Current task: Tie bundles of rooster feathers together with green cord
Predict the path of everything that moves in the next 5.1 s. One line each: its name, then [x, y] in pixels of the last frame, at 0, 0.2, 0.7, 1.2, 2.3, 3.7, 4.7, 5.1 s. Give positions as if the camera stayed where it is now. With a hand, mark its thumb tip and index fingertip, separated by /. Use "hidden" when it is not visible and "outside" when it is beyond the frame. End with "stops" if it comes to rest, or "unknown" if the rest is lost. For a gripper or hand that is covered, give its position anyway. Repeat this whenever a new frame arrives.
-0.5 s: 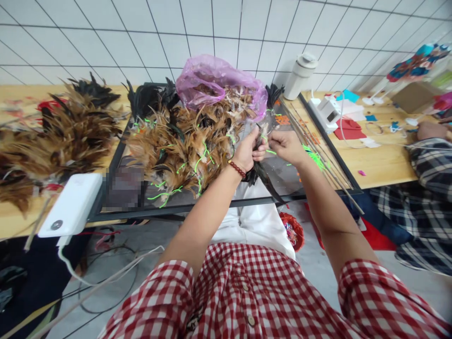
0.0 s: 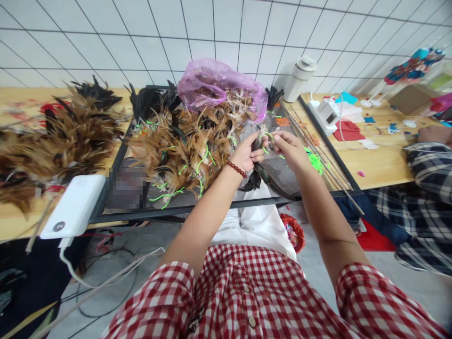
bundle of long black feathers: [257, 166] [258, 164] [244, 144] [244, 148] [253, 150] [246, 156] [246, 149] [245, 153]
short neon green cord: [268, 140] [267, 138] [283, 133] [284, 149] [284, 156] [271, 165] stops
left hand: [263, 125]/[266, 140] [260, 121]/[262, 136] [287, 136]/[282, 138] [278, 145]/[277, 150] [278, 159]/[277, 165] [274, 168]/[268, 172] [273, 161]/[274, 163] [270, 161]/[279, 162]
right hand: [270, 138]/[268, 139] [265, 143]/[266, 143] [278, 129]/[281, 137] [282, 139]/[281, 139] [277, 160]/[279, 162] [274, 162]/[277, 165] [276, 165]/[273, 164] [277, 162]/[277, 163]

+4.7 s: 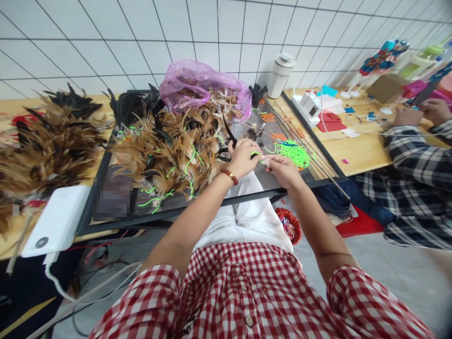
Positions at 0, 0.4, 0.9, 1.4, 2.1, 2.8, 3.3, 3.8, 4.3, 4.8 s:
bundle of long black feathers: [234, 147] [232, 151] [234, 148] [236, 146] [238, 143] [238, 144] [239, 141] [255, 137] [259, 139] [257, 133]
short neon green cord: [260, 157] [262, 159] [262, 163] [260, 159] [260, 158] [262, 158] [263, 157] [257, 151] [251, 153] [245, 147]
left hand: [261, 157]/[262, 159] [258, 157]/[267, 157] [265, 160]/[269, 165] [259, 157]/[262, 160] [261, 158]/[263, 162] [262, 156]/[262, 159] [261, 156]/[262, 160] [256, 143]/[251, 148] [260, 137]/[250, 147] [256, 133]/[249, 145]
right hand: [263, 160]/[261, 160] [264, 157]/[265, 158] [263, 163]/[264, 163] [265, 155]/[267, 159] [260, 159]/[264, 161] [265, 156]/[264, 153] [267, 151]/[270, 156] [263, 156]/[266, 159] [253, 164]/[256, 170] [265, 145]/[265, 161]

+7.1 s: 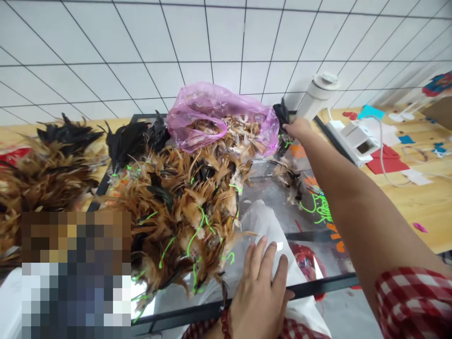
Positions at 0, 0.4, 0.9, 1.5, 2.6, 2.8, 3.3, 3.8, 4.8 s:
bunch of small dark brown feathers: [290, 179] [290, 179] [290, 179] [290, 179] [285, 164] [283, 166] [276, 147] [278, 172] [296, 193]
left hand: [291, 290]/[286, 261] [290, 283]/[288, 255] [279, 264]/[280, 255] [272, 253]/[274, 248] [268, 192]/[270, 186] [275, 195]/[279, 188] [293, 208]/[301, 202] [266, 182]/[272, 188] [279, 204]/[281, 212]
right hand: [283, 126]/[287, 128] [313, 170]/[307, 167] [302, 240]/[298, 234] [292, 229]/[287, 229] [291, 162]/[287, 152] [293, 169]/[285, 166] [279, 139]/[273, 135] [278, 162]/[268, 164] [282, 204]/[281, 194]

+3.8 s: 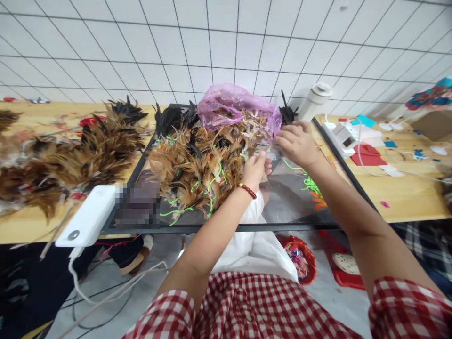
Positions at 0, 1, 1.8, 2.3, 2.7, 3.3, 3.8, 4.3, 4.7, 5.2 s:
bunch of small dark brown feathers: [276, 147] [286, 157] [262, 148] [260, 147] [267, 148] [278, 153] [249, 151] [258, 153] [266, 154] [246, 151]
left hand: [266, 154]/[270, 158] [275, 173]/[276, 176] [266, 163]/[266, 165] [268, 162]/[269, 163] [270, 163]/[271, 164] [277, 171]/[279, 173] [260, 161]/[262, 162] [266, 163]/[268, 165] [273, 167]/[274, 170] [258, 160]/[261, 161]
right hand: [277, 139]/[269, 143] [276, 165]/[277, 164] [288, 137]/[287, 138] [277, 153]/[283, 154] [274, 149]/[276, 154] [273, 142]/[272, 144] [267, 142]/[263, 142] [278, 158]/[272, 161] [271, 165]/[269, 166] [272, 148]/[267, 146]

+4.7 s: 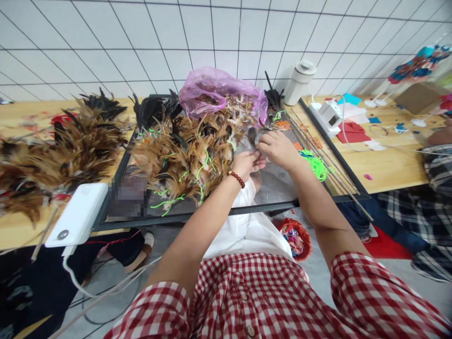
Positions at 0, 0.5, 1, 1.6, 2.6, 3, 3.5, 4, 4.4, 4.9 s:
bunch of small dark brown feathers: [252, 138] [231, 138] [232, 136] [247, 143] [239, 133] [240, 135] [237, 135] [246, 133] stops
left hand: [260, 152]/[261, 154] [245, 146]/[248, 147] [245, 144]/[248, 146] [258, 151]/[260, 154] [248, 145]/[250, 147] [250, 147]/[251, 148] [248, 147]/[249, 149] [254, 147]/[255, 150] stops
right hand: [258, 149]/[256, 151] [259, 133]/[254, 132] [263, 136]/[257, 140] [259, 146]/[253, 147] [259, 132]/[266, 129] [253, 140]/[257, 131] [262, 134]/[269, 131] [249, 139]/[257, 136] [265, 129]/[264, 129] [257, 140]/[256, 145]

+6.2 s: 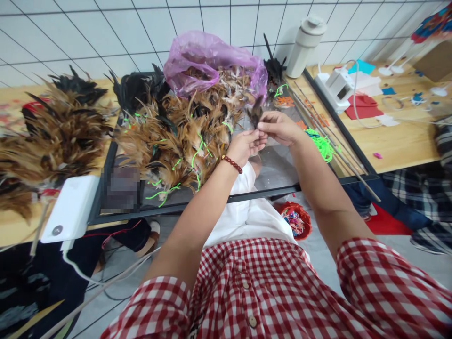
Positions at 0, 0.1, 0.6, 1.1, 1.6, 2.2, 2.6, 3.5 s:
bunch of small dark brown feathers: [255, 113] [249, 110] [235, 108] [237, 109] [240, 112] [242, 116] [239, 117] [244, 114]
left hand: [263, 128]/[262, 132] [258, 126]/[258, 129] [246, 118]/[247, 123] [247, 122]/[250, 124] [249, 124]/[251, 125] [247, 125]/[249, 126] [247, 123]/[248, 125] [250, 128]/[253, 130]
right hand: [256, 130]/[259, 127] [251, 141]/[250, 118] [275, 107]/[275, 108] [264, 108]/[271, 110] [251, 127]/[249, 128] [270, 97]/[274, 103] [266, 100]/[272, 100] [264, 105]/[266, 110]

